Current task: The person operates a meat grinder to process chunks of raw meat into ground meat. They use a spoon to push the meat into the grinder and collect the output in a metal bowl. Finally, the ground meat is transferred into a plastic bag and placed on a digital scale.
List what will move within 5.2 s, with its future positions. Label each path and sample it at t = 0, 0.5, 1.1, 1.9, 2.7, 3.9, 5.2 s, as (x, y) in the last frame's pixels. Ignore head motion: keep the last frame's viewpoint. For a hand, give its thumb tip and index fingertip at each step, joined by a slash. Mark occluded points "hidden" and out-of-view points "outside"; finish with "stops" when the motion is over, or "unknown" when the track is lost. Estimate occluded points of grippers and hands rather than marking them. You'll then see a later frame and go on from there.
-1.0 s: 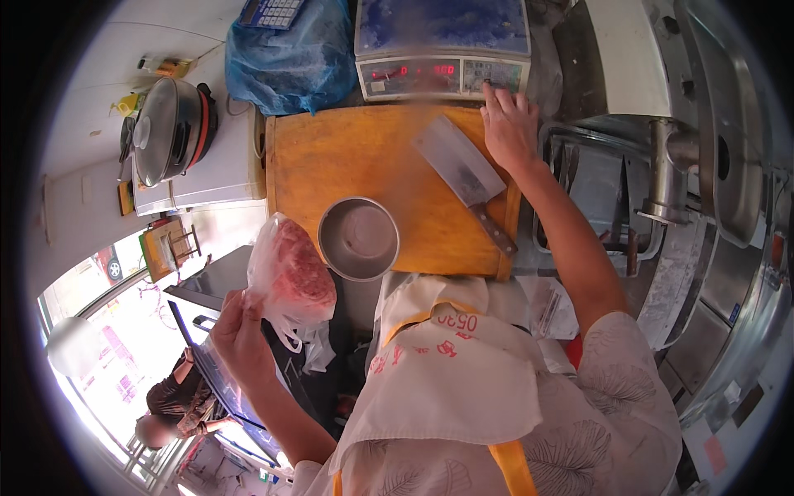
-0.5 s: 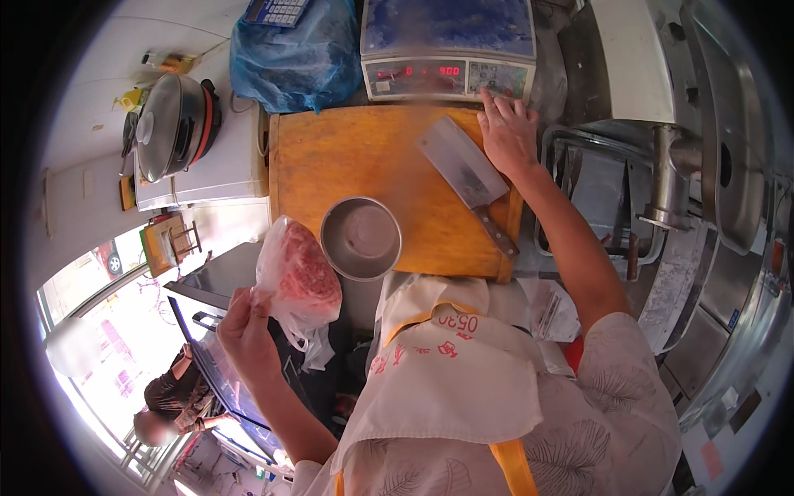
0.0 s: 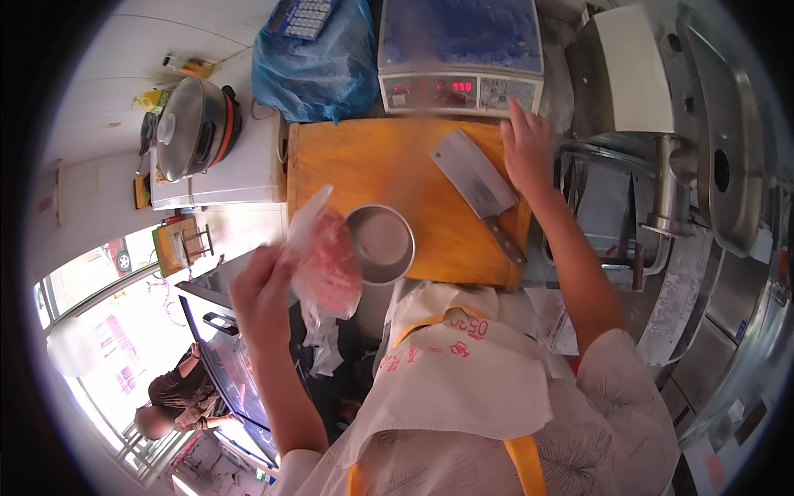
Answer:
clear plastic bag of meat: (326, 260) (455, 26) (461, 19) (461, 19) (456, 20) (234, 386) (231, 405)
left hand: (289, 255)/(292, 254) (446, 7)/(444, 3) (277, 208)/(280, 221) (341, 302)/(343, 309) (403, 394)/(405, 393) (327, 426)/(334, 420) (320, 429)/(334, 422)
right hand: (507, 128)/(510, 104) (538, 228)/(535, 212) (558, 223)/(554, 212) (526, 231)/(522, 224) (469, 1)/outside (221, 385)/(222, 382) (348, 330)/(352, 329)

